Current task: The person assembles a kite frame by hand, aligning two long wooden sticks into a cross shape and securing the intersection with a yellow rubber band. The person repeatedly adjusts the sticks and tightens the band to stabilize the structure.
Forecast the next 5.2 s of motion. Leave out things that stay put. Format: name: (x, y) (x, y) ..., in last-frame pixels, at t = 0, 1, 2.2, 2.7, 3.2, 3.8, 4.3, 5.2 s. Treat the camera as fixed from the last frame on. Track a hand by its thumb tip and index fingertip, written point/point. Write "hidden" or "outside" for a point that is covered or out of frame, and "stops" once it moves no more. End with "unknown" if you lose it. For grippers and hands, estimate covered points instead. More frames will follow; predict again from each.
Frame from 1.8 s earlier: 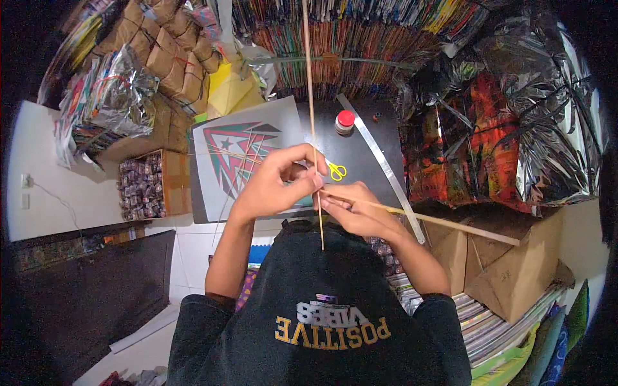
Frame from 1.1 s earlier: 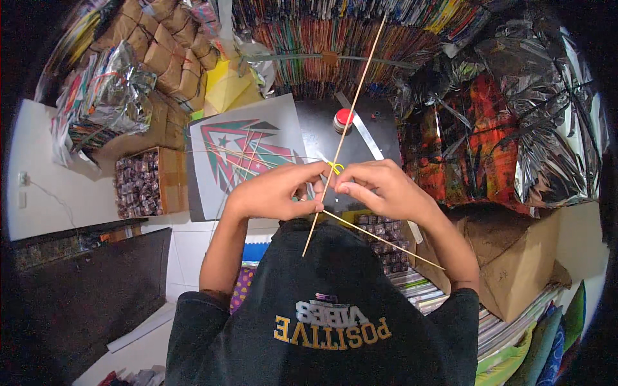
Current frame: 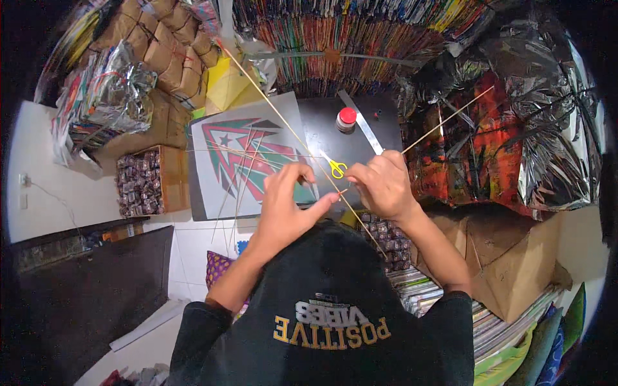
crossed wooden stick kite frame: (341, 193) (331, 181) (339, 177) (318, 158) (303, 154) (302, 146) (299, 150) (284, 143)
left hand: (329, 195)/(319, 182) (325, 184)/(327, 172) (333, 182)/(338, 178) (310, 163)/(315, 157) (294, 155)/(302, 149) (299, 150)/(302, 145) (292, 152)/(298, 150) (275, 146)/(284, 141)
right hand: (352, 181)/(352, 172) (351, 181)/(350, 176) (335, 168)/(331, 160) (356, 164)/(357, 160) (331, 189)/(326, 191) (317, 191)/(313, 194) (337, 174)/(331, 173) (322, 188)/(314, 193)

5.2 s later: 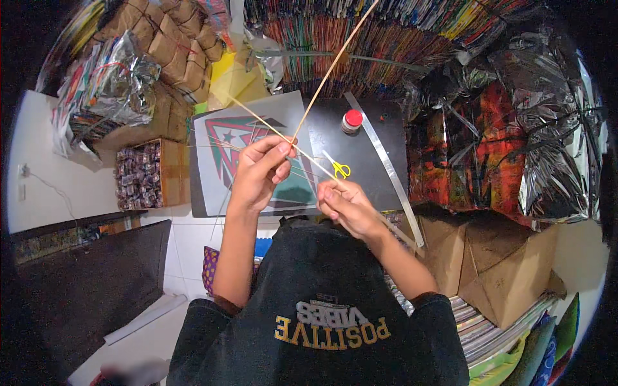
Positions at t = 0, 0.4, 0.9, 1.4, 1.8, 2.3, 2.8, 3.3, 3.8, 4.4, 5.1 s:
crossed wooden stick kite frame: (292, 144) (316, 164) (312, 153) (318, 150) (318, 143) (324, 156) (343, 181) (323, 154) (321, 149) (322, 159) (317, 154)
left hand: (283, 147)/(291, 142) (311, 165)/(316, 162) (310, 155)/(315, 148) (324, 160)/(327, 153) (315, 149)/(317, 142) (316, 156)/(321, 149) (337, 180)/(340, 175) (321, 159)/(324, 154) (322, 158)/(326, 152) (314, 158)/(320, 146) (312, 156)/(313, 152)
right hand: (328, 191)/(319, 196) (358, 127)/(348, 129) (353, 137)/(353, 135) (328, 154)/(333, 147) (325, 155)/(326, 154) (347, 152)/(341, 156) (344, 150)/(335, 146) (353, 156)/(354, 145) (327, 160)/(329, 148) (343, 152)/(334, 149) (356, 145)/(353, 142)

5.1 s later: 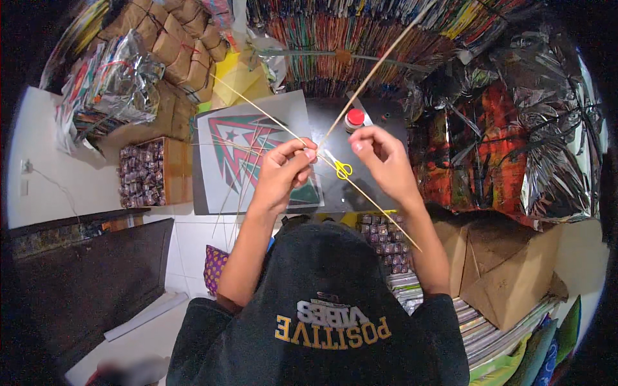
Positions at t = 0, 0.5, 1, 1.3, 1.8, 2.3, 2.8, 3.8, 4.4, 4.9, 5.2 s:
crossed wooden stick kite frame: (317, 152) (321, 153) (318, 144) (303, 140) (327, 166) (296, 149) (319, 147) (329, 162) (316, 150) (311, 142) (300, 138)
left hand: (311, 154)/(313, 150) (321, 158)/(324, 154) (313, 146)/(315, 142) (298, 143)/(302, 135) (321, 164)/(326, 160) (294, 147)/(295, 144) (319, 154)/(319, 149) (326, 162)/(329, 157) (312, 150)/(314, 145) (305, 145)/(306, 141) (296, 140)/(298, 135)
right hand: (355, 143)/(353, 140) (332, 160)/(337, 148) (328, 157)/(328, 151) (333, 161)/(326, 160) (331, 129)/(328, 124) (375, 139)/(369, 131) (323, 151)/(325, 144) (335, 132)/(331, 130) (339, 147)/(335, 136) (320, 148)/(323, 142) (313, 160)/(313, 160)

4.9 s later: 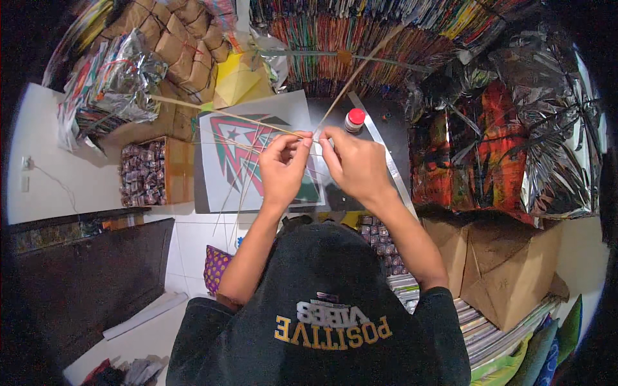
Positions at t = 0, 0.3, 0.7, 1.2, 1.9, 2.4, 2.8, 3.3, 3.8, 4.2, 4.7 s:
crossed wooden stick kite frame: (314, 138) (303, 135) (325, 156) (313, 148) (320, 143) (316, 135) (313, 139) (327, 140) (319, 149) stops
left hand: (308, 142)/(309, 137) (299, 136)/(300, 131) (321, 155)/(324, 149) (307, 148)/(308, 144) (324, 152)/(326, 146) (312, 140)/(311, 133) (308, 142)/(307, 135) (330, 175)/(325, 167) (317, 152)/(315, 145) stops
right hand: (322, 144)/(326, 139) (315, 157)/(316, 157) (330, 138)/(328, 134) (370, 129)/(369, 124) (324, 149)/(326, 138) (327, 144)/(330, 142) (333, 140)/(328, 142) (345, 137)/(344, 139) (331, 147)/(332, 149) (330, 147)/(331, 147) (343, 146)/(355, 132)

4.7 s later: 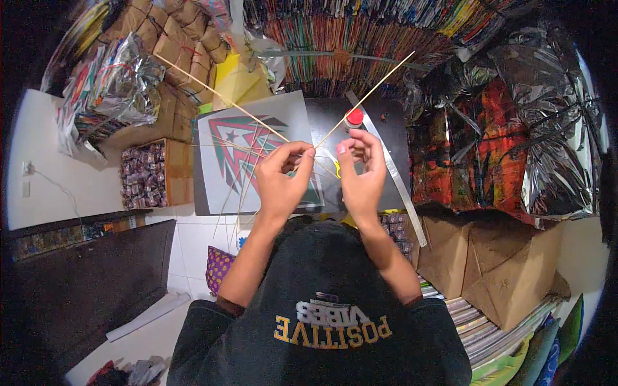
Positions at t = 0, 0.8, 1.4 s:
right hand: (340, 148)/(351, 134) (328, 156)/(345, 139) (329, 156)/(349, 140)

